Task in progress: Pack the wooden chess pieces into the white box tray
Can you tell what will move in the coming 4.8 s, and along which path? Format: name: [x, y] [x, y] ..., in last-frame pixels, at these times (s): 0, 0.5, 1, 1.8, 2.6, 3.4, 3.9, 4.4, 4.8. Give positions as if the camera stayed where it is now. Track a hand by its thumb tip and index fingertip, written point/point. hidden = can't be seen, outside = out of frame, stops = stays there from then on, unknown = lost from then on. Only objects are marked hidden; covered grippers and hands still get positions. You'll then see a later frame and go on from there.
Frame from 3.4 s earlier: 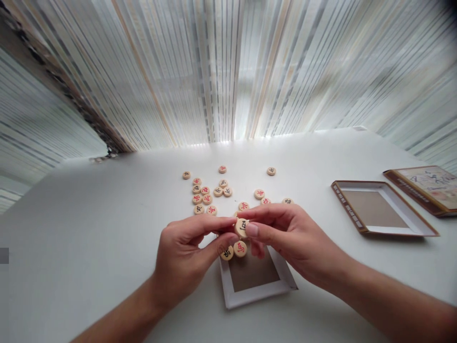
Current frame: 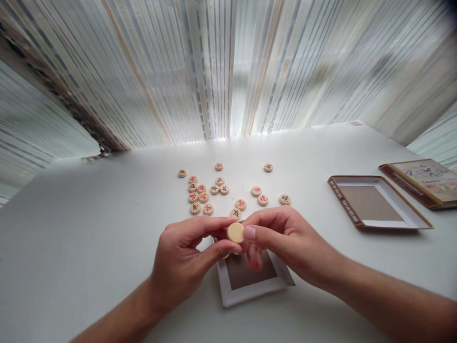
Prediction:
round wooden chess piece with black horse character: [236, 232] [238, 233] [238, 234] [247, 242] [238, 226] [235, 225] [238, 229] [239, 230] [236, 227]
left hand: [241, 245]/[240, 224] [239, 244]/[243, 220] [241, 245]/[244, 223] [243, 254]/[256, 235] [230, 234]/[247, 212] [232, 234]/[234, 217] [234, 240]/[239, 221] [233, 242]/[239, 225] [233, 238]/[237, 220]
right hand: [235, 238]/[240, 255] [233, 241]/[243, 253] [231, 252]/[242, 251] [231, 262]/[253, 254] [232, 248]/[232, 234] [237, 255]/[232, 217] [237, 258]/[237, 225] [237, 252]/[232, 224] [238, 260]/[230, 218]

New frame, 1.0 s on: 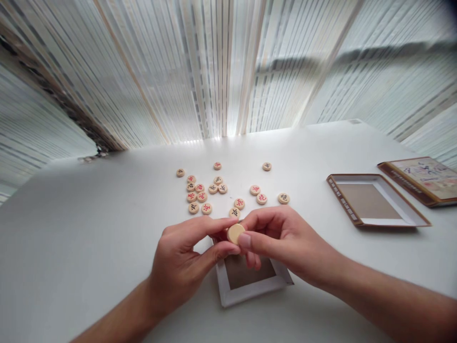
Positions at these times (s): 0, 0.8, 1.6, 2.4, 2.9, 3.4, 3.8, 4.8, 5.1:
round wooden chess piece with black horse character: [236, 234] [245, 242] [236, 226] [233, 225] [236, 229] [236, 231] [234, 227] [233, 225] [237, 230]
left hand: [239, 245]/[242, 223] [241, 254]/[254, 235] [228, 234]/[245, 212] [230, 234]/[232, 217] [232, 240]/[237, 221] [231, 242]/[237, 225] [231, 238]/[234, 220] [228, 231]/[232, 224] [224, 235]/[237, 230]
right hand: [228, 253]/[240, 251] [228, 263]/[251, 254] [230, 249]/[230, 234] [234, 256]/[230, 217] [234, 258]/[235, 225] [235, 253]/[230, 224] [235, 261]/[228, 218] [234, 244]/[229, 222] [230, 251]/[232, 228]

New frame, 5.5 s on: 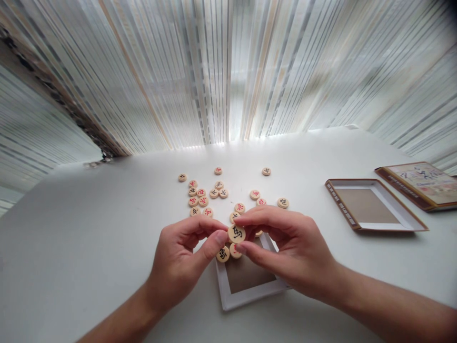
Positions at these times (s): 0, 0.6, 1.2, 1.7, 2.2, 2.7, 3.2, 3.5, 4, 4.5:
left hand: [226, 232]/[230, 235] [230, 238]/[233, 240] [235, 249]/[236, 231] stops
right hand: [235, 250]/[233, 228] [237, 246]/[234, 235] [236, 255]/[235, 237] [235, 260]/[231, 236] [236, 263]/[233, 234] [235, 262]/[232, 235] [234, 262]/[234, 234] [237, 260]/[233, 234] [240, 260]/[233, 230] [241, 251]/[234, 233]

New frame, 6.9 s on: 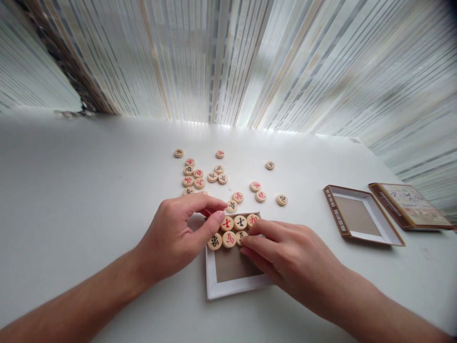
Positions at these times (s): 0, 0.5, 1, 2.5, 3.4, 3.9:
round wooden chess piece with black horse character: [218, 170] [218, 170] [218, 170] [235, 221] [240, 224] [241, 223]
left hand: [223, 211]/[228, 211] [197, 181]/[200, 181] [183, 172]/[188, 170] [239, 225]/[242, 217] [234, 230]/[242, 214] [235, 233]/[244, 214]
right hand: [250, 242]/[250, 255] [260, 215]/[257, 225] [237, 171]/[229, 172] [239, 233]/[234, 209] [246, 223]/[236, 213] [239, 245]/[237, 214]

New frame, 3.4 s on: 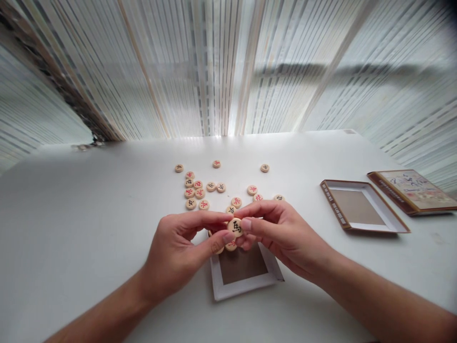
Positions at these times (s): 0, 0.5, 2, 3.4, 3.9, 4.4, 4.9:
left hand: [232, 233]/[236, 219] [233, 236]/[238, 218] [233, 244]/[244, 229] [228, 235]/[233, 221] [231, 232]/[232, 216] [233, 231]/[235, 215] [235, 231]/[237, 214]
right hand: [236, 226]/[230, 218] [233, 246]/[232, 219] [236, 250]/[239, 233] [235, 245]/[233, 219] [237, 253]/[237, 216] [238, 233]/[225, 208] [239, 237]/[227, 211]

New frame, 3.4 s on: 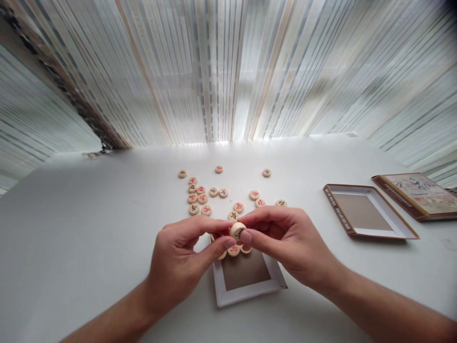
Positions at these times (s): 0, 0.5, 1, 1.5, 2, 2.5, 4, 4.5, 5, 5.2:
round wooden chess piece with black horse character: [238, 232] [235, 229] [238, 228] [235, 229] [238, 232] [240, 234] [241, 237] [241, 239] [243, 241] [246, 244]
left hand: [231, 240]/[235, 226] [233, 237]/[234, 221] [236, 236]/[237, 220] [237, 236]/[239, 220] [236, 236]/[240, 225] [233, 245]/[242, 223] [236, 244]/[247, 231] [236, 244]/[247, 231] [238, 248]/[249, 234] [238, 250]/[252, 236]
right hand: [237, 251]/[235, 225] [239, 259]/[239, 222] [240, 239]/[227, 214] [240, 242]/[229, 217] [240, 258]/[237, 228] [239, 240]/[241, 240] [241, 241]/[245, 241] [242, 254]/[246, 241] [242, 256]/[247, 243] [241, 265]/[249, 243]

